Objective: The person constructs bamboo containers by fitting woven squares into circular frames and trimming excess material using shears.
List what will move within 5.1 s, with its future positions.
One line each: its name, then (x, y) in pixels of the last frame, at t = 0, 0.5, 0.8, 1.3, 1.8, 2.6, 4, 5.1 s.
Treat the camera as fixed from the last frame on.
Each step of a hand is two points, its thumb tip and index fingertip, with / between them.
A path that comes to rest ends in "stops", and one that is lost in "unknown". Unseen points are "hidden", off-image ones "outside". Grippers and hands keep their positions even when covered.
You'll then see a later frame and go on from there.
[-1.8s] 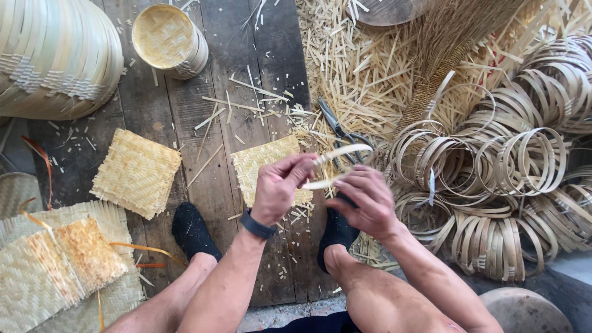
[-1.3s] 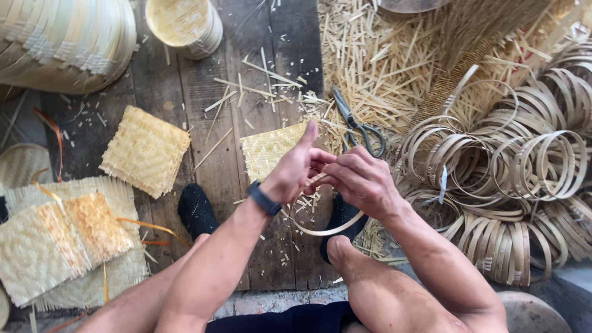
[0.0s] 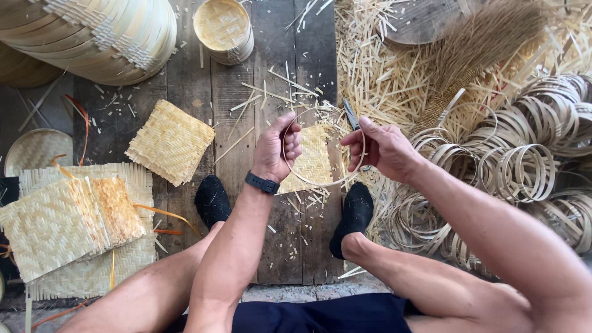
thin bamboo hoop: (323, 146) (307, 155) (300, 154) (296, 159) (296, 160) (296, 162) (298, 153) (299, 159)
woven bamboo square: (303, 159) (303, 159) (303, 159) (303, 159) (303, 159) (303, 159) (300, 142) (299, 155)
left hand: (289, 113)/(293, 127) (283, 122)/(279, 137) (273, 147)/(270, 144) (272, 161)/(267, 155) (272, 163)/(267, 157) (271, 160)/(268, 159) (297, 125)/(297, 126) (300, 130)/(295, 133)
right hand: (366, 118)/(349, 143) (337, 125)/(346, 144) (323, 145)/(326, 143) (320, 149)/(322, 144) (320, 151)/(321, 148) (320, 153)/(321, 150) (296, 177)/(293, 153) (313, 142)/(317, 143)

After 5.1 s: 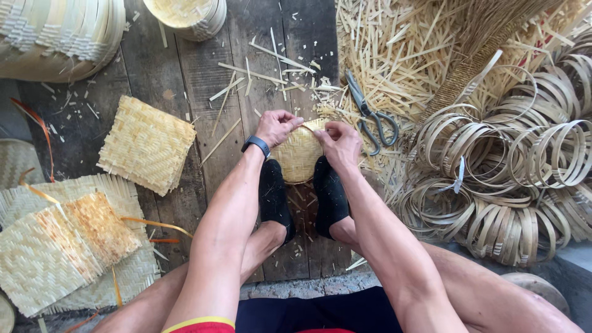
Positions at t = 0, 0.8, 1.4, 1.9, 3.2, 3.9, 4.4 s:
thin bamboo hoop: (301, 154) (296, 152) (292, 153) (292, 150) (310, 143) (309, 136) (312, 136)
woven bamboo square: (301, 151) (298, 158) (291, 156) (289, 155) (310, 136) (307, 123) (311, 127)
metal shears: (366, 114) (366, 114) (366, 114) (366, 114) (369, 112) (355, 140) (354, 130)
round wooden block: hidden (377, 186) (377, 186) (377, 186) (309, 140) (309, 135) (313, 135)
left hand: (300, 119)/(295, 122) (280, 126)/(273, 116) (266, 138)/(266, 144) (263, 146)/(261, 145) (330, 151)/(317, 120) (330, 152)/(305, 124) (326, 152)/(312, 122)
right hand: (316, 135)/(321, 134) (277, 122)/(291, 123) (273, 125)/(290, 127) (264, 140)/(274, 134) (378, 144)/(390, 127) (358, 158)/(380, 139) (365, 141)/(385, 128)

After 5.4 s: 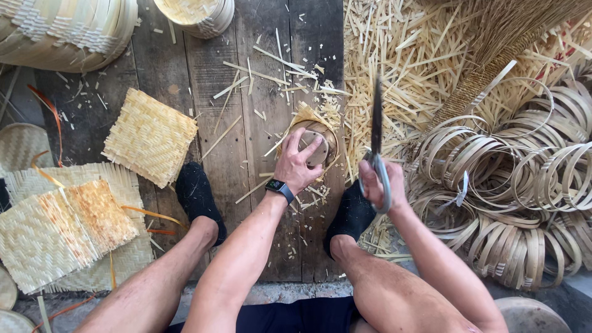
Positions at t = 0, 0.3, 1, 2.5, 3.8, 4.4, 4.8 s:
woven bamboo square: (311, 137) (307, 139) (309, 140) (311, 149) stops
metal shears: (376, 153) (361, 157) (357, 152) (355, 144) stops
left hand: (319, 166)/(322, 138) (318, 166)/(321, 138) (331, 162)/(303, 132) (312, 173)/(331, 146) (314, 172)/(328, 147) (318, 168)/(315, 134) (323, 165)/(318, 135)
right hand: (360, 163)/(363, 179) (350, 168)/(360, 186) (360, 170)/(383, 156) (370, 152)/(384, 144) (369, 157)/(389, 142) (370, 151)/(385, 140) (360, 155)/(384, 142)

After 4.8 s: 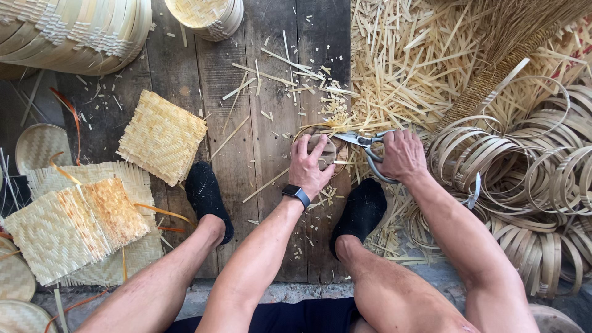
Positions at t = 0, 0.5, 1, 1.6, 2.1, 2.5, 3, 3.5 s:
metal shears: (366, 142) (371, 146) (373, 153) (378, 148) (375, 153) (372, 152) (369, 145) (366, 149)
left hand: (332, 166)/(326, 136) (330, 167)/(327, 137) (335, 171)/(328, 136) (329, 171)/(333, 143) (335, 162)/(331, 143) (334, 163)/(330, 144) (330, 167)/(334, 148) (337, 163)/(320, 136)
right hand: (370, 156)/(394, 142) (380, 155)/(397, 148) (379, 161)/(396, 163) (380, 162)/(402, 148) (380, 162)/(402, 156) (381, 162)/(398, 155) (378, 159)/(395, 147) (371, 162)/(393, 148)

